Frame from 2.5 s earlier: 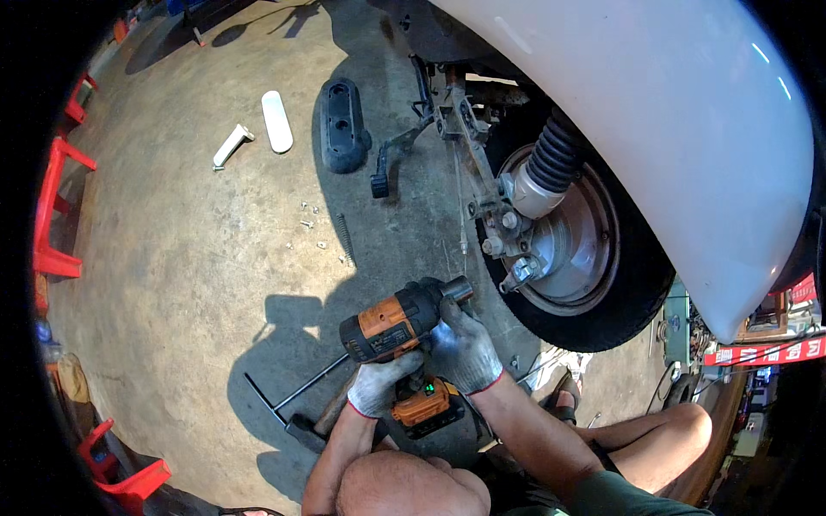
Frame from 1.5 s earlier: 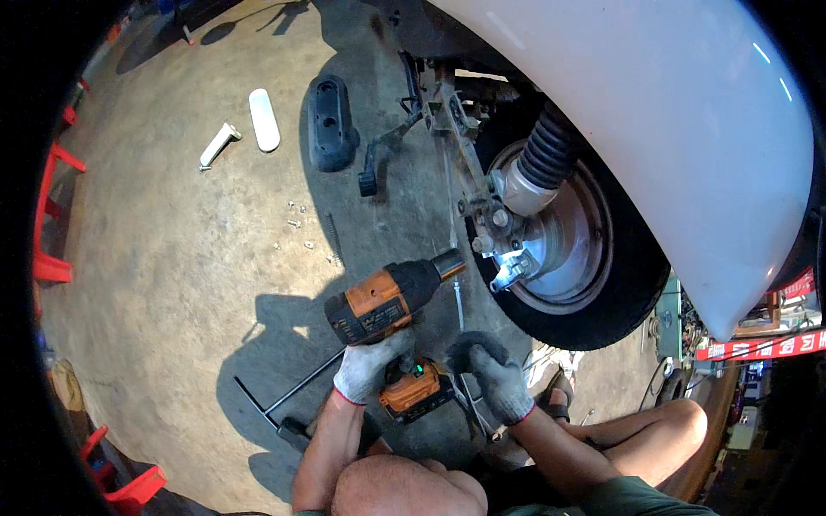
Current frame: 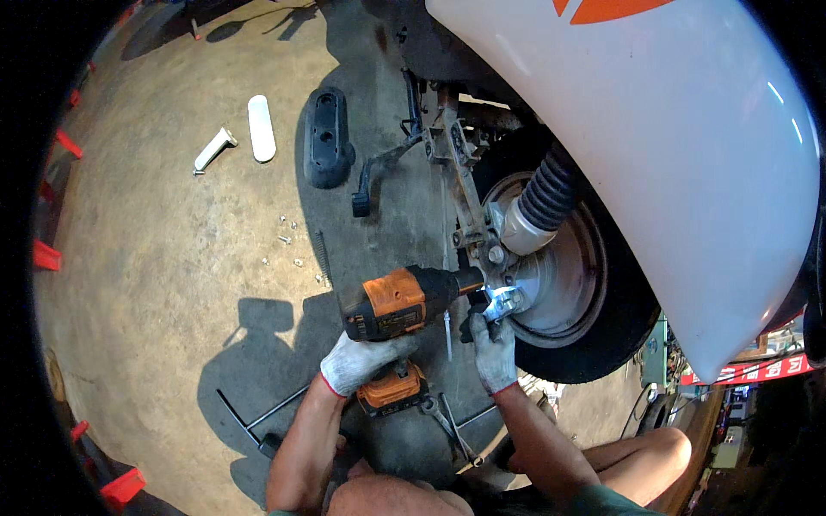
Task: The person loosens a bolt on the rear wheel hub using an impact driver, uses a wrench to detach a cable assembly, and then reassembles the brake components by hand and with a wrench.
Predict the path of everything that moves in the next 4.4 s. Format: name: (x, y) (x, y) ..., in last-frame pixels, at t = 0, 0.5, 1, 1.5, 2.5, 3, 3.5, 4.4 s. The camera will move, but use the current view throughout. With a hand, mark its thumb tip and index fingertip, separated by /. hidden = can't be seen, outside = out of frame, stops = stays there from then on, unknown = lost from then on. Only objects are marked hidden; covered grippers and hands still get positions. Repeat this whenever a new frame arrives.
orange and black cordless impact driver: (403, 303) (403, 303) (406, 303) (407, 302) (406, 305) (406, 307) (404, 311) (401, 344)
left hand: (414, 342)/(411, 315) (414, 347)/(412, 317) (420, 345)/(418, 311) (419, 343)/(416, 315) (422, 346)/(419, 322) (422, 345)/(417, 319) (419, 349)/(415, 319) (411, 379)/(413, 354)
right hand: (474, 318)/(476, 314) (478, 317)/(476, 317) (480, 318)/(475, 321) (483, 318)/(477, 320) (478, 316)/(474, 317) (478, 324)/(477, 322) (478, 325)/(476, 323) (465, 342)/(469, 344)

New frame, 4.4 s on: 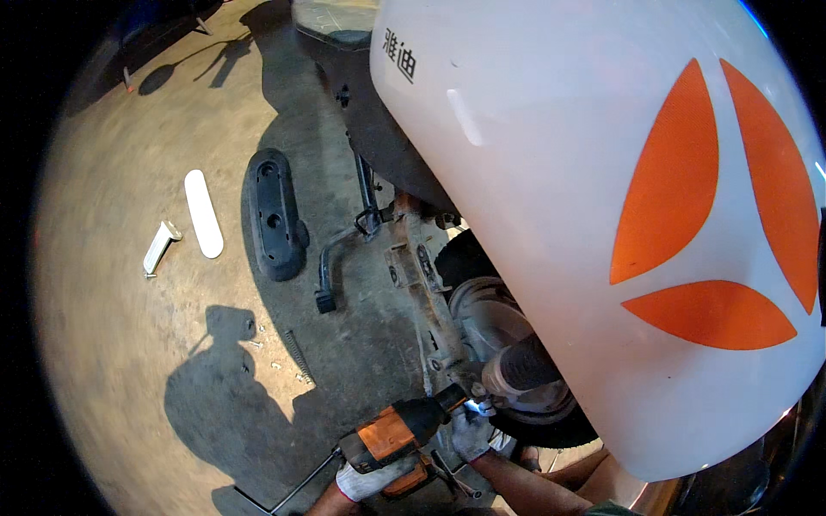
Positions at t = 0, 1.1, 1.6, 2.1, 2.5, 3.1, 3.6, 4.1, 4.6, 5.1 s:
orange and black cordless impact driver: (394, 433) (390, 427) (385, 417) (388, 415) (386, 416) (390, 416) (387, 417) (389, 416) (389, 418) (395, 413)
left hand: (411, 465)/(407, 439) (411, 459)/(406, 433) (413, 449)/(403, 426) (413, 444)/(404, 427) (413, 445)/(406, 436) (414, 444)/(407, 430) (415, 448)/(409, 433) (415, 447)/(406, 428) (416, 448)/(407, 432) (418, 445)/(413, 422)
right hand: (449, 408)/(453, 407) (451, 411)/(450, 397) (452, 394)/(450, 394) (451, 394)/(449, 385) (452, 392)/(450, 386) stops

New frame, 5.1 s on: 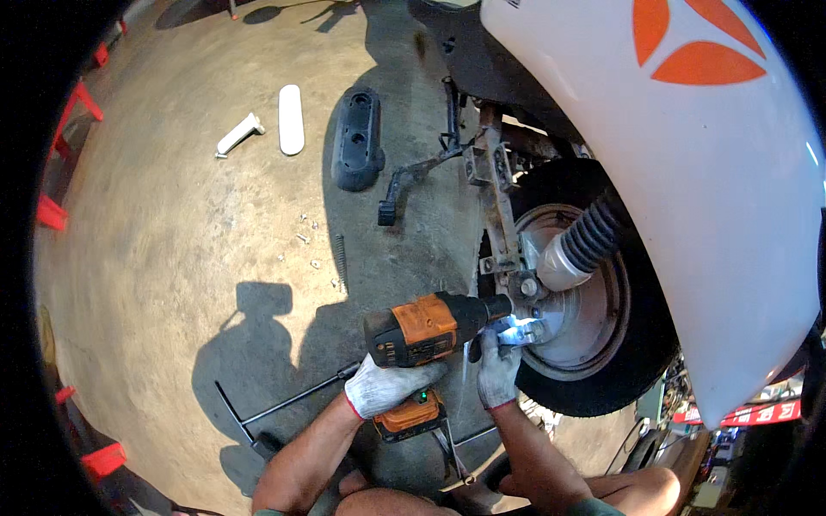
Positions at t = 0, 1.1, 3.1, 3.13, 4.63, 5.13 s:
orange and black cordless impact driver: (426, 329) (380, 328) (689, 452) (689, 446) (615, 302) (652, 285)
left hand: (439, 371)/(441, 346) (397, 372)/(396, 351) (614, 467)/(623, 413) (607, 461)/(617, 405) (556, 397)/(513, 386) (547, 407)/(535, 379)
right hand: (487, 331)/(484, 327) (496, 324)/(491, 332) (670, 468)/(677, 448) (669, 464)/(675, 445) (603, 319)/(608, 303) (633, 291)/(634, 289)

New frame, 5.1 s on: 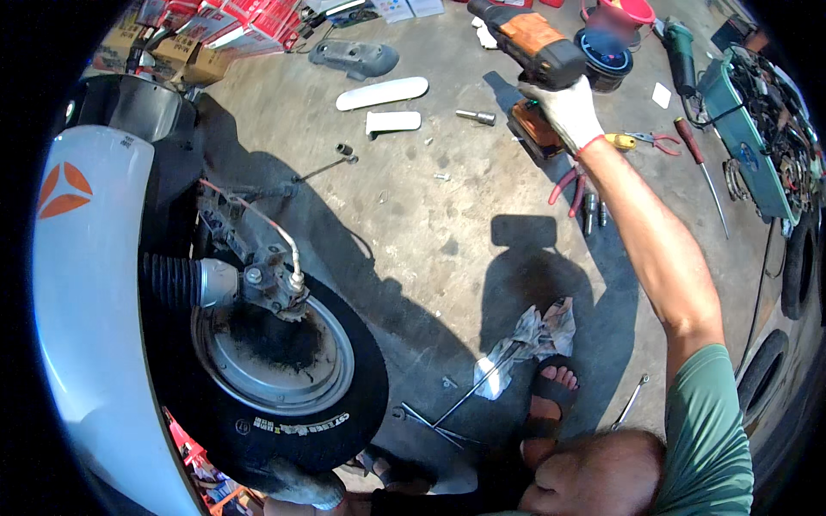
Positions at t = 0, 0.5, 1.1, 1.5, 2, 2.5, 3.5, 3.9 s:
orange and black cordless impact driver: (532, 43) (507, 272) (415, 471) (296, 447) (263, 418) (270, 424) (255, 470) (255, 470)
long steel combination wrench: (435, 427) (435, 427) (435, 427) (435, 427) (435, 426) (443, 408) (427, 306) (373, 266)
left hand: (280, 457)/(249, 446) (275, 448)/(244, 439) outside/(388, 476) (308, 464)/(284, 449) (273, 436)/(260, 433) (281, 449)/(254, 436) (269, 450)/(232, 412) (268, 449)/(229, 413)
right hand: (520, 85)/(526, 75) (529, 307)/(518, 287) (440, 478)/(420, 465) (489, 396)/(473, 383) (488, 441)/(470, 437) (489, 407)/(488, 400) (475, 346)/(472, 337) (409, 299)/(406, 289)

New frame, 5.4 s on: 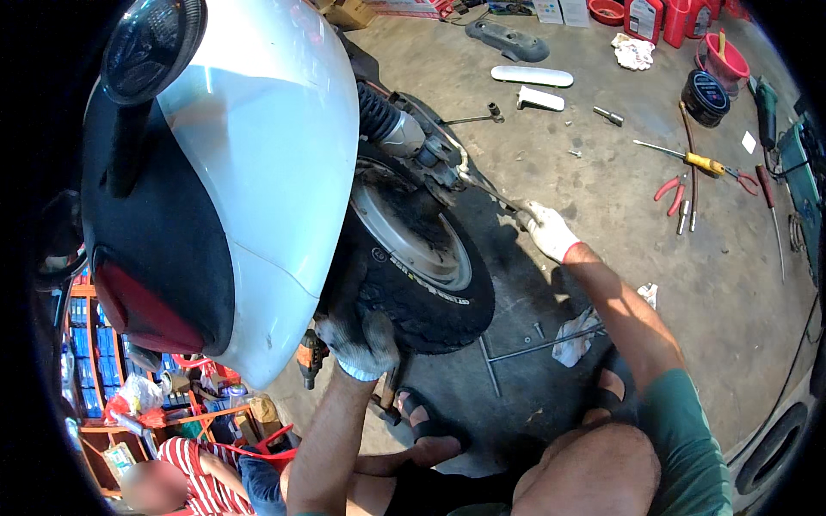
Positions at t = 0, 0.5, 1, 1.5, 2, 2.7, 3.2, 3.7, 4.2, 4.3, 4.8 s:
long steel combination wrench: (497, 196) (499, 220) (500, 206) (497, 220) (501, 217) (499, 210) (494, 202) (491, 208) (509, 219) (497, 213) (487, 198)
left hand: (382, 306)/(355, 258) (380, 306)/(355, 259) (379, 306)/(352, 262) (379, 306)/(352, 262) (379, 306)/(354, 262) (382, 310)/(350, 272) (381, 317)/(349, 274) (376, 307)/(352, 263) (378, 310)/(351, 266) (372, 315)/(344, 268) unknown
right hand: (521, 217)/(519, 206) (527, 254)/(530, 261) (521, 230)/(515, 222) (522, 257)/(523, 250) (528, 247)/(523, 239) (523, 240)/(518, 231) (513, 221)/(507, 213) (515, 235)/(515, 233) (530, 258)/(526, 251) (523, 247)/(520, 239) (504, 213)/(497, 204)

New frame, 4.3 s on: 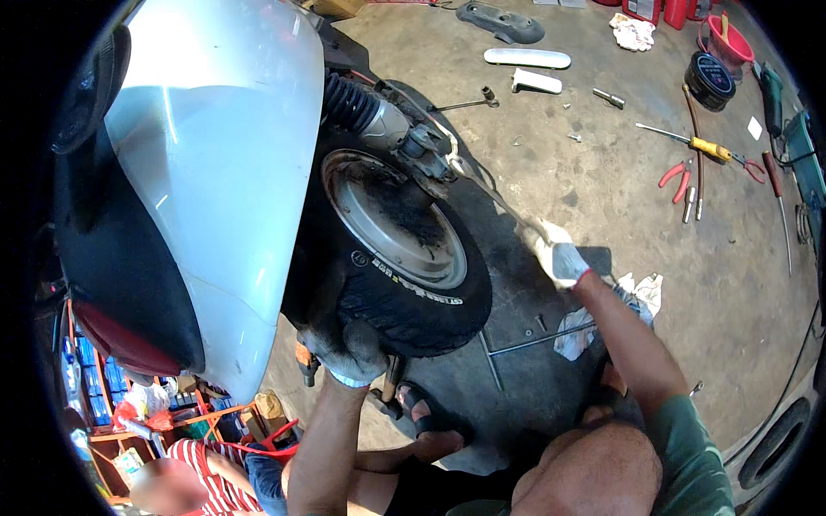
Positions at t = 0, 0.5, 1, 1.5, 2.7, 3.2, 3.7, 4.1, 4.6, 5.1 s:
long steel combination wrench: (498, 200) (488, 185) (491, 183) (500, 210) (492, 184) (490, 186) (493, 188) (496, 182) (496, 184) (501, 206)
right hand: (526, 235)/(523, 226) (506, 200)/(498, 190) (500, 199)/(500, 195) (523, 238)/(529, 243) (513, 201)/(507, 194) (512, 207)/(507, 200) (518, 210)/(514, 212) (518, 206)/(516, 200) (519, 210)/(516, 203) (525, 229)/(535, 237)

